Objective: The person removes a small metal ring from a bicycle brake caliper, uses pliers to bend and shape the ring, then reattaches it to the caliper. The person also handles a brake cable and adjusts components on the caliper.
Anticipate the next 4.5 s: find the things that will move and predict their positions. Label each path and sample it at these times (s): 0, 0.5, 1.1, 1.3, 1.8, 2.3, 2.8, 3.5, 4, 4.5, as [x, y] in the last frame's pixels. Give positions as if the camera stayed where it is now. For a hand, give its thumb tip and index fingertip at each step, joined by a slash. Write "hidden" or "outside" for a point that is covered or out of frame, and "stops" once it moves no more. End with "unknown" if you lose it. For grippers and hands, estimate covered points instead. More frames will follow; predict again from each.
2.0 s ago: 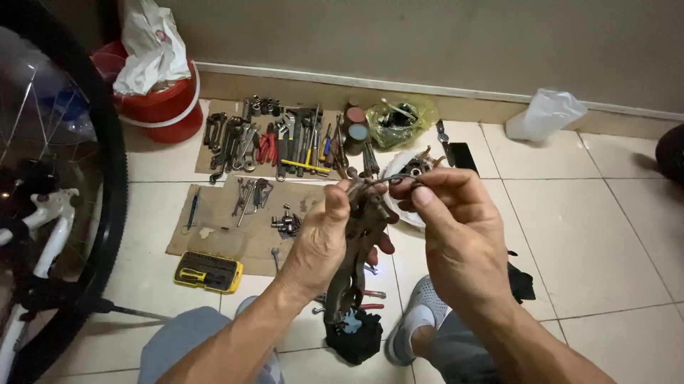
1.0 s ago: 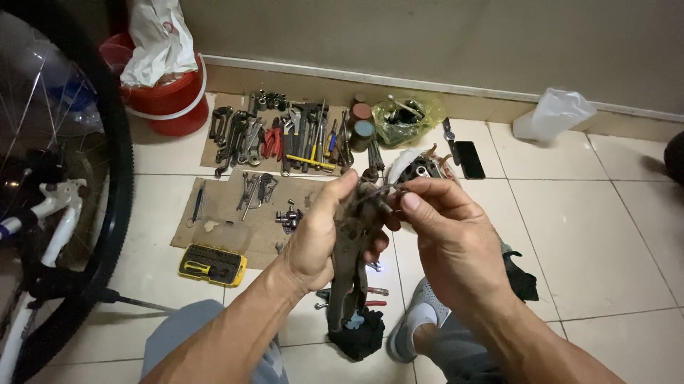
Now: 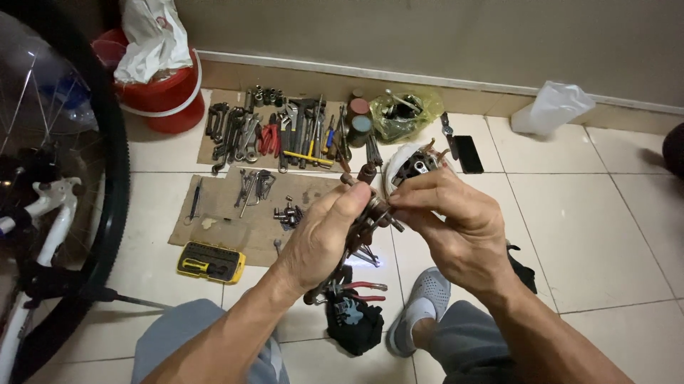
metal locking pliers clamping a bolt: [351, 243] [353, 243] [344, 268] [341, 275] [338, 281] [339, 282] [323, 292] [325, 302] [314, 307] [313, 308]
looped wire brake spring: [386, 203] [387, 210] [394, 215] [400, 201] [403, 192] [385, 213] [384, 213] [396, 217] [394, 222] [396, 228]
left hand: [362, 185]/[373, 222] [361, 190]/[373, 223] [360, 177]/[395, 235] [359, 180]/[401, 229] [350, 171]/[378, 227] [346, 167]/[375, 221] [350, 173]/[384, 226] [393, 232]/[391, 223] [388, 235]/[381, 231] [393, 242]/[380, 244]
right hand: [396, 213]/[394, 206] [396, 224]/[392, 212] [407, 229]/[401, 220] [424, 205]/[420, 193] [423, 197]/[420, 194] [402, 217]/[396, 209] [407, 210]/[399, 204] [419, 200]/[404, 211] [406, 212]/[400, 213] [405, 219]/[398, 217]

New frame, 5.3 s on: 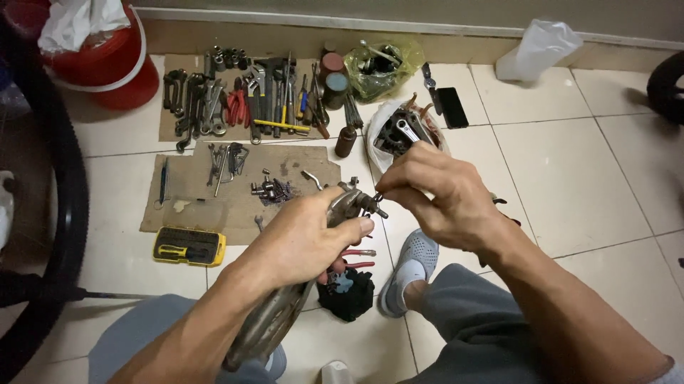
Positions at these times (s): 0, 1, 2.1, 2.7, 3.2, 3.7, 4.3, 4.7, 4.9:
metal locking pliers clamping a bolt: [291, 293] [288, 301] [343, 205] [349, 203] [354, 206] [350, 204] [281, 308] stops
left hand: [367, 222]/[359, 227] [373, 222]/[358, 227] [362, 216]/[342, 216] [365, 220]/[345, 219] [374, 222]/[344, 222] [375, 216]/[348, 222] [366, 230]/[360, 214] [360, 232]/[351, 219] [363, 235]/[354, 217]
right hand: [386, 190]/[381, 189] [385, 195]/[380, 193] [399, 194]/[389, 183] [399, 194]/[392, 183] [399, 195]/[393, 188] [400, 195]/[390, 189] [386, 199]/[384, 194] [385, 204]/[383, 198] [385, 209]/[382, 200]

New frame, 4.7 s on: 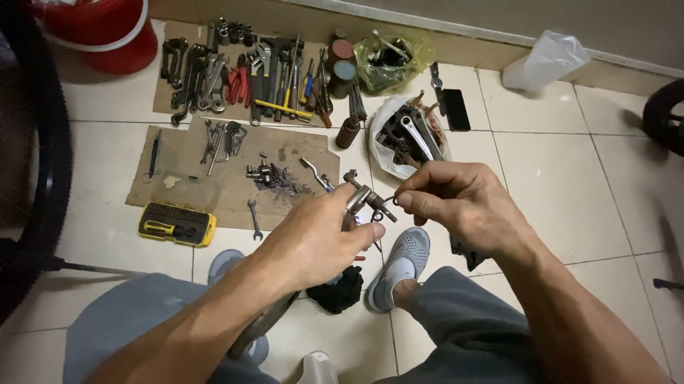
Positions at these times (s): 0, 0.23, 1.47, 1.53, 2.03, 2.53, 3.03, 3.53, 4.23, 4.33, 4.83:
metal locking pliers clamping a bolt: [283, 302] [283, 302] [276, 303] [276, 303] [352, 200] [353, 201] [353, 199] [291, 291] [316, 285] [317, 285] [326, 274]
left hand: [370, 227]/[360, 213] [374, 230]/[363, 210] [371, 226]/[361, 217] [369, 225]/[358, 218] [371, 224]/[359, 206] [370, 221]/[363, 208] [367, 218]/[361, 207] [383, 216]/[370, 227] [388, 210]/[380, 233] [388, 204]/[379, 229] [387, 193]/[387, 211]
right hand: [398, 201]/[395, 194] [398, 205]/[394, 196] [390, 200]/[381, 191] [390, 200]/[381, 191] [390, 197]/[383, 194] [390, 199]/[384, 194] [389, 200]/[382, 199] [396, 199]/[387, 194] [400, 201]/[390, 195] [400, 197]/[391, 188] [418, 176]/[399, 155]

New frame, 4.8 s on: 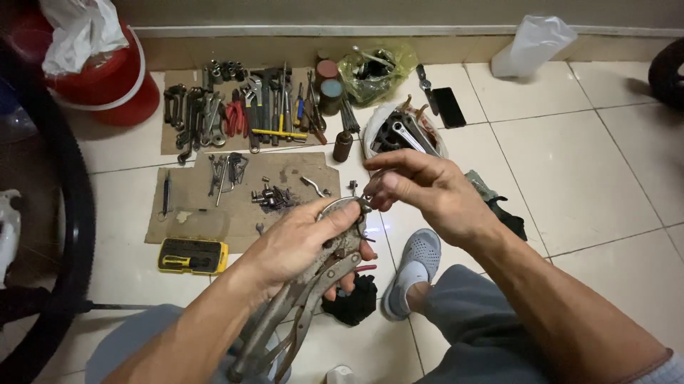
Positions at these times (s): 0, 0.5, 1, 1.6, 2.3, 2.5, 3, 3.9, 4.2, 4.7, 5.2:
metal locking pliers clamping a bolt: [312, 283] [315, 283] [319, 287] [318, 286] [247, 214] [242, 226] [262, 228] [255, 186] stops
looped wire brake spring: [366, 207] [367, 204] [367, 213] [365, 218] [350, 199] [334, 211] [315, 214] [319, 222] [319, 224] [308, 210] [299, 210]
red-handled pliers: [364, 266] [364, 266] [364, 266] [364, 266] [364, 266] [364, 266] [364, 266] [364, 266] [364, 266] [326, 244] [332, 253]
silver brake caliper arm: hidden hidden hidden hidden [313, 256] [313, 256] [313, 256] [313, 256] [313, 256] [310, 246] [307, 235]
left hand: [354, 199]/[366, 216] [358, 206]/[368, 218] [356, 202]/[356, 226] [354, 195]/[358, 222] [238, 168]/[258, 180] [222, 202]/[237, 209] [251, 225]/[256, 234] [279, 236]/[284, 250] [312, 229]/[322, 234] [303, 217]/[309, 213] [295, 219]/[302, 217]
right hand: [385, 179]/[367, 162] [381, 184]/[375, 178] [377, 195]/[367, 192] [377, 192]/[371, 191] [368, 187]/[361, 189] [349, 203]/[346, 202] [327, 208]/[323, 211] [331, 216]/[328, 217] [331, 218]/[328, 217] [352, 266]/[340, 246] [360, 268]/[343, 250]

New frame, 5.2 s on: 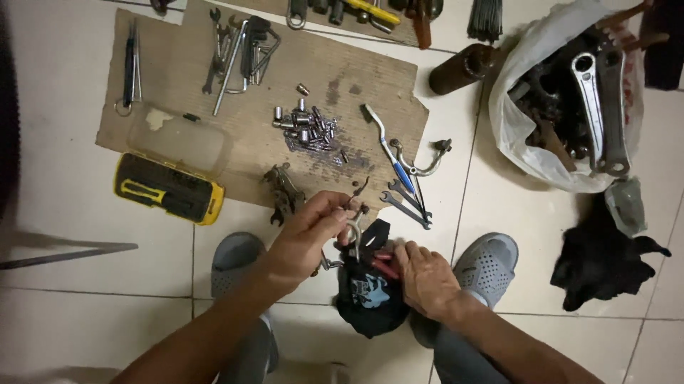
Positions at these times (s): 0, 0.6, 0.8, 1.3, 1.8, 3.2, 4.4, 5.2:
looped wire brake spring: [356, 196] [349, 191] [359, 197] [364, 205] [369, 204] [368, 203] [367, 211] [350, 209]
red-handled pliers: [383, 262] [408, 267] [413, 253] [406, 252] [408, 252] [404, 249] [405, 254] [405, 258]
silver brake caliper arm: [354, 229] [318, 177] stops
left hand: [344, 214]/[357, 210] [331, 208]/[347, 204] [343, 214]/[354, 212] [350, 223]/[356, 212] [366, 221]/[361, 224] [359, 218]/[360, 231] [356, 226]/[360, 241] [351, 217]/[352, 210]
right hand: [410, 279]/[393, 240] [430, 294]/[418, 294] [420, 286]/[402, 280] [412, 289]/[398, 280] [410, 285]/[418, 277] [407, 276]/[403, 272] [408, 281]/[400, 241] [410, 289]/[391, 270]

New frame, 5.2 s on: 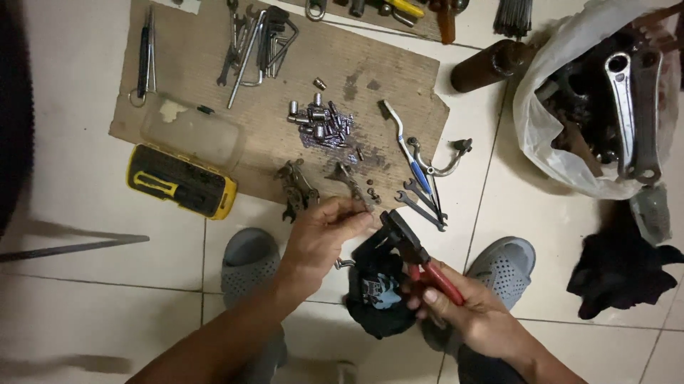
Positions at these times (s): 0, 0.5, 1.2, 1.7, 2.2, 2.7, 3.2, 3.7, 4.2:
looped wire brake spring: [369, 210] [365, 213] [363, 211] [366, 219] [377, 212] [380, 215] [378, 218] [376, 223] [363, 217]
red-handled pliers: [421, 261] [415, 265] [407, 262] [412, 263] [411, 257] [410, 262] [406, 263] [408, 269] [404, 260]
left hand: [369, 219]/[371, 212] [376, 228]/[374, 217] [370, 227]/[377, 205] [363, 224]/[359, 222] [364, 229]/[370, 225] [374, 227]/[370, 245] [372, 228]/[358, 250] [371, 231]/[368, 257] [356, 226]/[359, 240]
right hand: [427, 295]/[407, 274] [423, 300]/[401, 299] [418, 297]/[399, 286] [422, 296]/[405, 285] [417, 289]/[403, 271] [416, 290]/[406, 275] [418, 285]/[409, 276] [413, 289]/[408, 289] [414, 291]/[410, 292]

